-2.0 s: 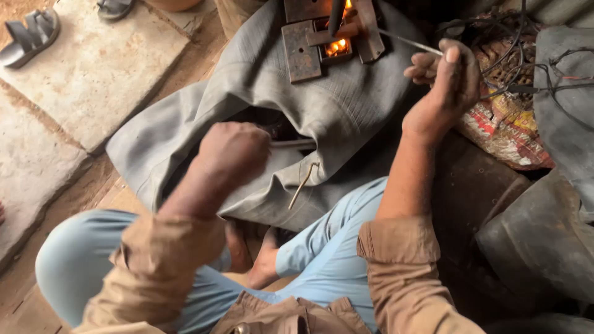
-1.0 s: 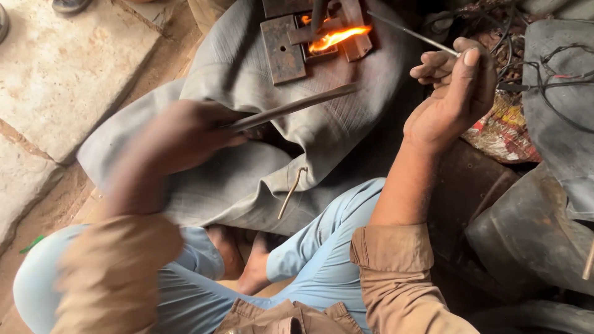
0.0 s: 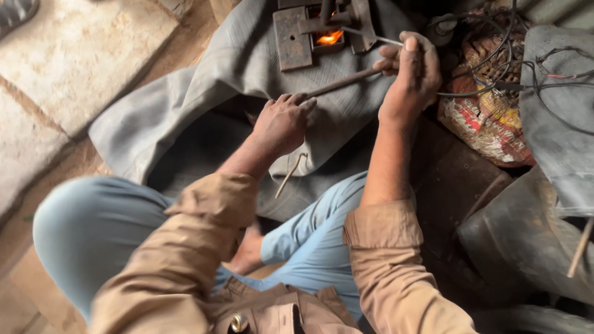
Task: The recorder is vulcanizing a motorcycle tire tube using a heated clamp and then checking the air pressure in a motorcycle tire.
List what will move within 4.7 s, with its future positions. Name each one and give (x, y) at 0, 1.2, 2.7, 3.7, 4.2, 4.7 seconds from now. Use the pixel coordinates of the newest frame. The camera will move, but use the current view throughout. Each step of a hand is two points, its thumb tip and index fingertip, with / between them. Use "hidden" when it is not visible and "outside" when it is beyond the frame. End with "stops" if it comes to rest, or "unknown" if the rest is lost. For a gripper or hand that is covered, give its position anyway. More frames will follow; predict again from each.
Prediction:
thin metal poker rod: (373, 36) (372, 40) (345, 43) (341, 45) (341, 46) (335, 45)
left hand: (308, 120)/(315, 101) (229, 185)/(229, 163) (284, 168)/(283, 168) (278, 175)/(284, 160) (280, 173)/(284, 161) (285, 173)/(283, 164)
right hand: (414, 43)/(403, 37) (411, 38)/(404, 35) (361, 51)/(360, 44) (348, 57)/(349, 47) (353, 56)/(353, 49) (348, 58)/(349, 49)

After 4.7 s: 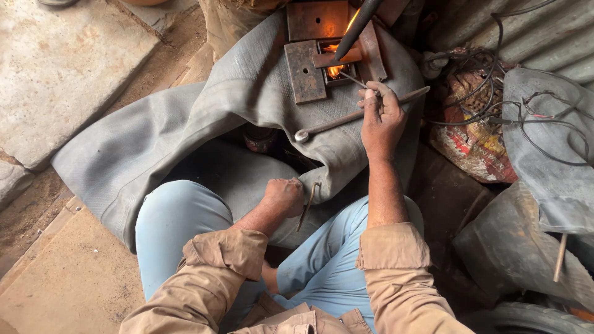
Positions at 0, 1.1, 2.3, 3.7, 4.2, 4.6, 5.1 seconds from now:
thin metal poker rod: (355, 80) (350, 80) (351, 78) (361, 78) (368, 84) stops
right hand: (368, 93)/(368, 84) (362, 92)/(361, 84) (367, 92)/(365, 83) (378, 91)/(375, 83) (388, 94)/(388, 93) (385, 91)/(383, 88) (387, 93)/(385, 88)

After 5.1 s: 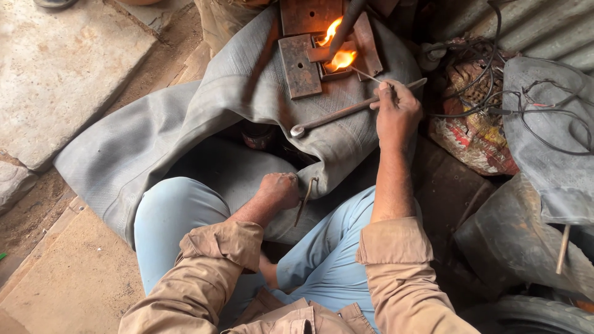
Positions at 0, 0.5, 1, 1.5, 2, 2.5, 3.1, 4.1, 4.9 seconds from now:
thin metal poker rod: (366, 74) (365, 74) (360, 75) (360, 76) (351, 77) (360, 75) (367, 76) (363, 78) (361, 75)
left hand: (294, 197)/(288, 185) (292, 196)/(288, 185) (291, 197)/(288, 184) (290, 197)/(286, 186) (291, 197)/(287, 185) (284, 164)/(280, 165) (306, 131)/(279, 94) (309, 131)/(283, 98) (308, 131)/(282, 98)
right hand: (384, 84)/(381, 80) (385, 84)/(382, 82) (382, 83)/(380, 81) (383, 83)/(380, 81) (367, 84)/(366, 82) (385, 83)/(382, 82) (391, 83)/(386, 84) (382, 84)/(378, 82) (383, 84)/(382, 81)

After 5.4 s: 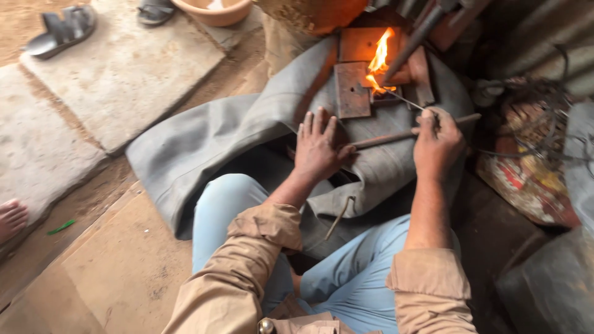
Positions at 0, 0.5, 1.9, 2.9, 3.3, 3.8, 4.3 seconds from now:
right hand: (427, 112)/(425, 110) (427, 110)/(424, 109) (433, 112)/(433, 109) (406, 113)/(411, 107) (418, 117)/(419, 113) (429, 114)/(427, 110) (420, 113)/(420, 111)

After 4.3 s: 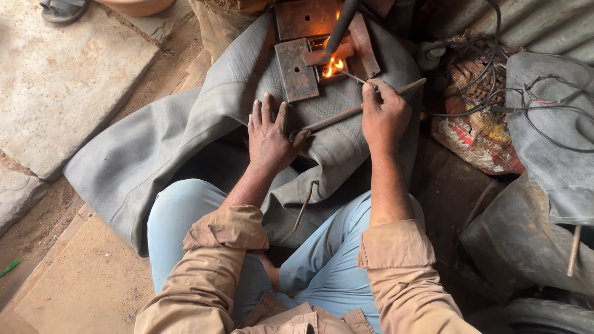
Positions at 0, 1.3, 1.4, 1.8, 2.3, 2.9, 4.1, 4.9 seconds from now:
thin metal poker rod: (353, 76) (371, 79) (371, 73) (377, 79) (380, 76) (385, 73) stops
left hand: (308, 133)/(283, 102) (302, 150)/(280, 111) (300, 153)/(278, 112) (299, 154)/(275, 111) (304, 150)/(275, 104) (306, 142)/(279, 105) stops
right hand: (366, 85)/(366, 82) (399, 84)/(394, 88) (403, 85)/(396, 87) (401, 93)/(395, 90) (413, 90)/(403, 90) (424, 85)/(414, 89) (431, 85)/(418, 87) (430, 84)/(418, 87)

